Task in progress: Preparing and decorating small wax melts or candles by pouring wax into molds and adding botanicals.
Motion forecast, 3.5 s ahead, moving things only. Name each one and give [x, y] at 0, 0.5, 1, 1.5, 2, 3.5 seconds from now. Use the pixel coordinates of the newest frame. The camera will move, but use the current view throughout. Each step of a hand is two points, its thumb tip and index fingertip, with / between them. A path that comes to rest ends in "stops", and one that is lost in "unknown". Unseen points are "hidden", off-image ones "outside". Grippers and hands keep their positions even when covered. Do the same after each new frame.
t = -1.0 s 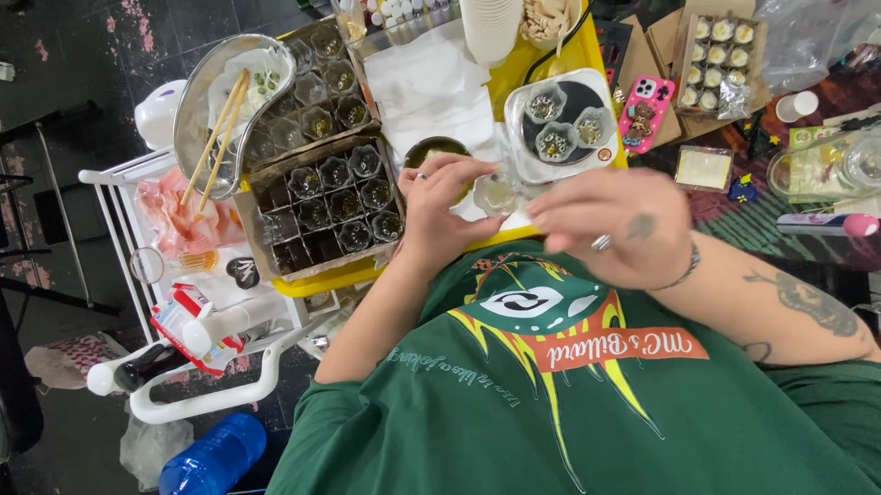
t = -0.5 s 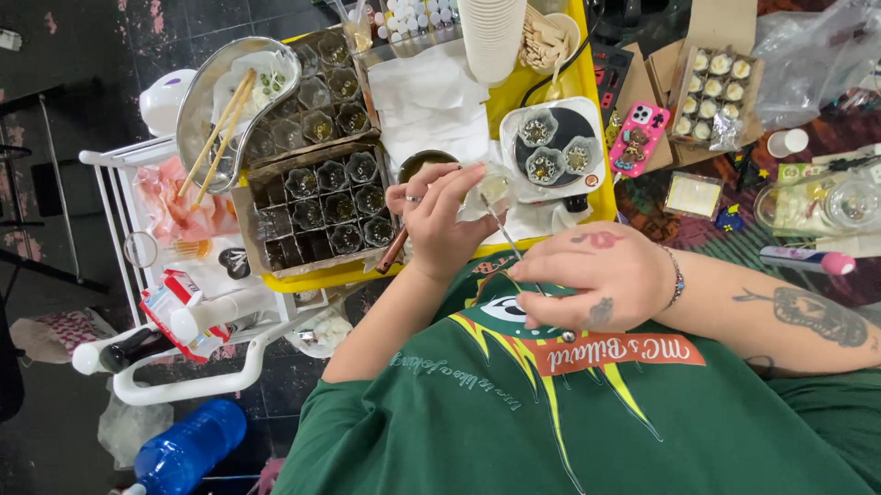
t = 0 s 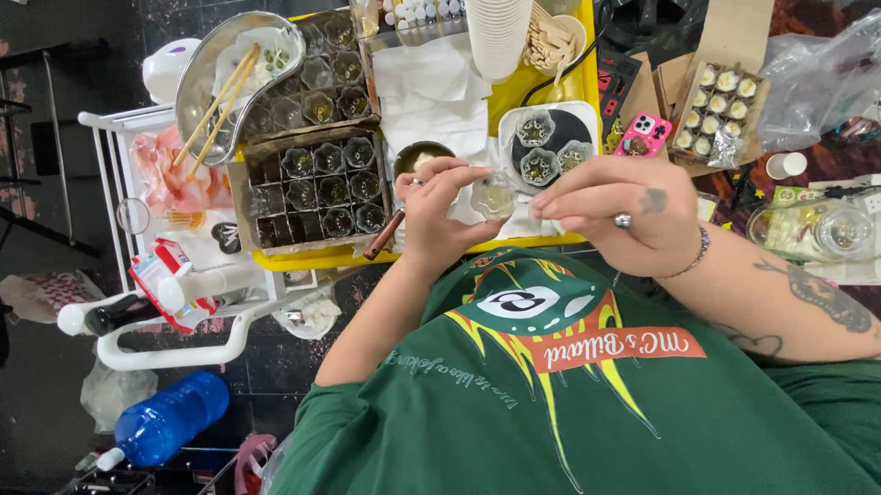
small clear glass cup with pale wax: [493, 198] [501, 203] [509, 204] [507, 207] [506, 210] [468, 191]
thin metal tweezers: [527, 203] [539, 209] [543, 215] [534, 218] [531, 211] [486, 201]
left hand: [499, 221]/[485, 175] [507, 228]/[495, 182] [516, 228]/[500, 182] [516, 231]/[500, 187] [515, 231]/[498, 188] [467, 211]/[468, 168]
right hand: [559, 216]/[555, 213] [571, 225]/[564, 221] [578, 224]/[569, 223] [573, 235]/[562, 227] [578, 224]/[571, 223] [506, 245]/[507, 232]

